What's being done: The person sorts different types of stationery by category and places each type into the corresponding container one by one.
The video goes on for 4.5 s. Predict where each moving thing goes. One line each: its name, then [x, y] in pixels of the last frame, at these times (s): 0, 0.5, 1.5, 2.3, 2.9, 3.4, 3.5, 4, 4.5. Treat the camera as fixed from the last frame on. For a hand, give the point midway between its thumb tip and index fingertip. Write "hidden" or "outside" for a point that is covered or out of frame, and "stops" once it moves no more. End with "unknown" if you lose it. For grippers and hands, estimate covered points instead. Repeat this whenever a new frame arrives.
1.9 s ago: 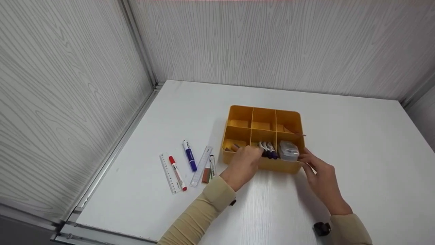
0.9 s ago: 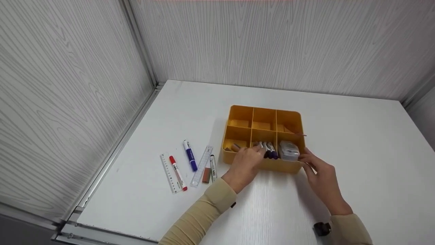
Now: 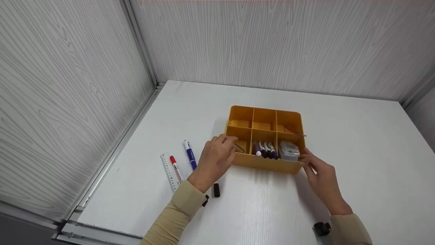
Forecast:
white marker with black cap: [216, 189] [216, 189] [218, 173] [212, 149] [234, 141] [250, 144] [251, 145] [255, 145] [257, 143]
left hand: [233, 142] [219, 167] [220, 177] [214, 152] [231, 143] [246, 148] [248, 149] [253, 151] [253, 148]

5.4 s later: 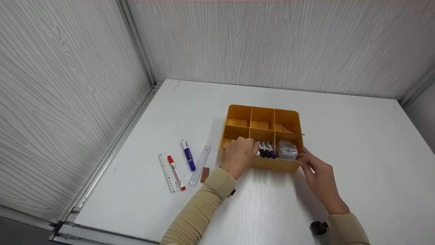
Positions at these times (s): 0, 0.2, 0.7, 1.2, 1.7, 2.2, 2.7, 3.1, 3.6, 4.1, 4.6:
brown eraser: [205, 175] [205, 175] [205, 175] [205, 175] [205, 175] [207, 174] [207, 173] [208, 163] [223, 141] [241, 141] hidden
left hand: [251, 145] [252, 144] [232, 132] [211, 143] [210, 170] [208, 171] [209, 171] [211, 160] [224, 137] [238, 135] [240, 142]

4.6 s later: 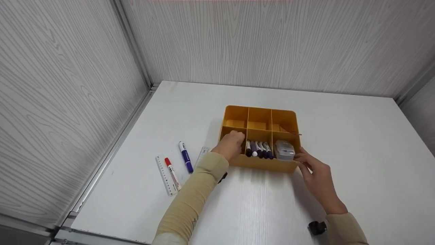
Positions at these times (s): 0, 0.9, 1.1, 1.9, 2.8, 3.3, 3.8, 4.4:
clear plastic ruler: [202, 155] [202, 155] [202, 155] [202, 155] [202, 155] [202, 155] [202, 155] [195, 171]
left hand: [238, 143] [238, 140] [237, 140] [238, 140] [216, 133] [202, 151] [195, 168] [193, 173]

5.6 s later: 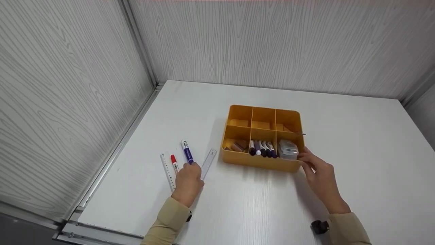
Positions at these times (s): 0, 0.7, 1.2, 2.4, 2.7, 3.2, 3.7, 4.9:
clear plastic ruler: [206, 167] [208, 168] [206, 162] [237, 126] [254, 123] [274, 127] [287, 127] [293, 133]
left hand: [196, 172] [202, 174] [202, 168] [228, 138] [242, 134] [261, 134] [277, 127] [283, 132]

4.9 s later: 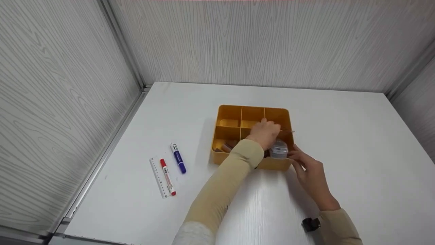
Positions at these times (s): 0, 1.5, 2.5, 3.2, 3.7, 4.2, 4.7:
blue marker: [178, 158] [178, 158] [174, 153] [180, 152] [186, 146] [199, 135] [226, 132]
left hand: [272, 130] [209, 125] [183, 157] [186, 157] [192, 152] [204, 141] [224, 139]

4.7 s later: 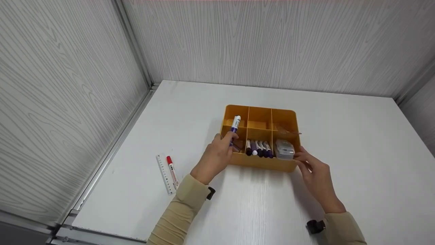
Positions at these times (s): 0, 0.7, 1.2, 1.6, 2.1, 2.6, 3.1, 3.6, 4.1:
blue marker: [234, 131] [253, 139] [256, 142] [254, 144] stops
white marker with red cap: [173, 174] [173, 174] [173, 174] [173, 174] [173, 174] [173, 174] [173, 174] [174, 185] [177, 176]
left hand: [231, 138] [247, 139] [251, 143] [254, 147] [247, 138] [209, 135] [179, 150] [175, 169] [179, 168]

